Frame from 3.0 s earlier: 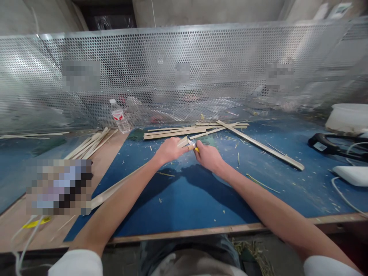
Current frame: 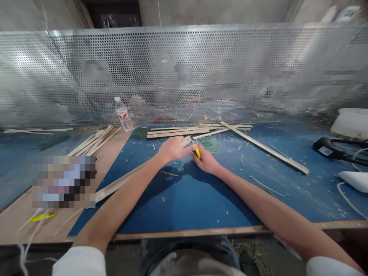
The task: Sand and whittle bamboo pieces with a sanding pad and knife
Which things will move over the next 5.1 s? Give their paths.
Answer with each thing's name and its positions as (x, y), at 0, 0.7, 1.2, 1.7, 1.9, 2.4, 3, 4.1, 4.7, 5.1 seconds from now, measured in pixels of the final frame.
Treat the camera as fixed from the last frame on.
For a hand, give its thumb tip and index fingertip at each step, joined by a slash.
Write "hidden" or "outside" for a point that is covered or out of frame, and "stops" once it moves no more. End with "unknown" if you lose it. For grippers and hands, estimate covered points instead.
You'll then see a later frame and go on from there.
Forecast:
yellow utility knife: (198, 152) (200, 144) (196, 146) (190, 147) (190, 147) (188, 149) (188, 148) (193, 149) stops
left hand: (195, 147)/(183, 149) (191, 144)/(182, 146) (187, 146)/(180, 147) (185, 147)/(180, 147) (184, 147)/(179, 147) (183, 146)/(179, 148) (184, 147)/(178, 149) (190, 148)/(180, 149) stops
right hand: (192, 154)/(193, 153) (196, 148)/(198, 142) (197, 152)/(195, 136) (192, 156)/(188, 142) (192, 156)/(187, 145) (195, 158)/(188, 143) (193, 158)/(187, 145) (192, 154)/(191, 149) (192, 154)/(193, 150) (192, 154)/(194, 152)

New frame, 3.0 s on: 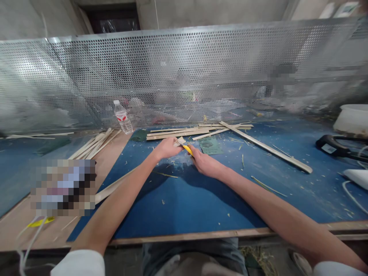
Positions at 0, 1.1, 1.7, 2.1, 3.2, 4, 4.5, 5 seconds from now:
yellow utility knife: (187, 149) (193, 150) stops
right hand: (193, 160)/(187, 146) (192, 155)/(191, 150) (192, 156)/(192, 151) (192, 155)/(193, 153) (192, 153)/(195, 155) stops

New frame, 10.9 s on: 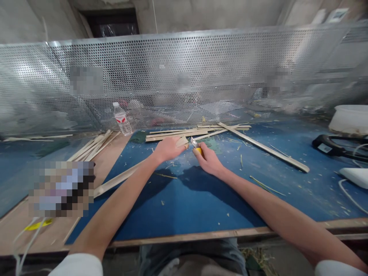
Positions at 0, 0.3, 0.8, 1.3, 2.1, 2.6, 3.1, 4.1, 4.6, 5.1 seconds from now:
left hand: (188, 146)/(181, 148) (188, 149)/(180, 150) (194, 149)/(179, 149) (193, 149)/(181, 151) (193, 150)/(179, 150) (193, 149)/(179, 150) (197, 152)/(180, 152) (193, 152)/(180, 151) stops
right hand: (194, 150)/(196, 152) (192, 153)/(196, 156) (193, 152)/(198, 157) (190, 158)/(197, 158) (193, 155)/(197, 157) stops

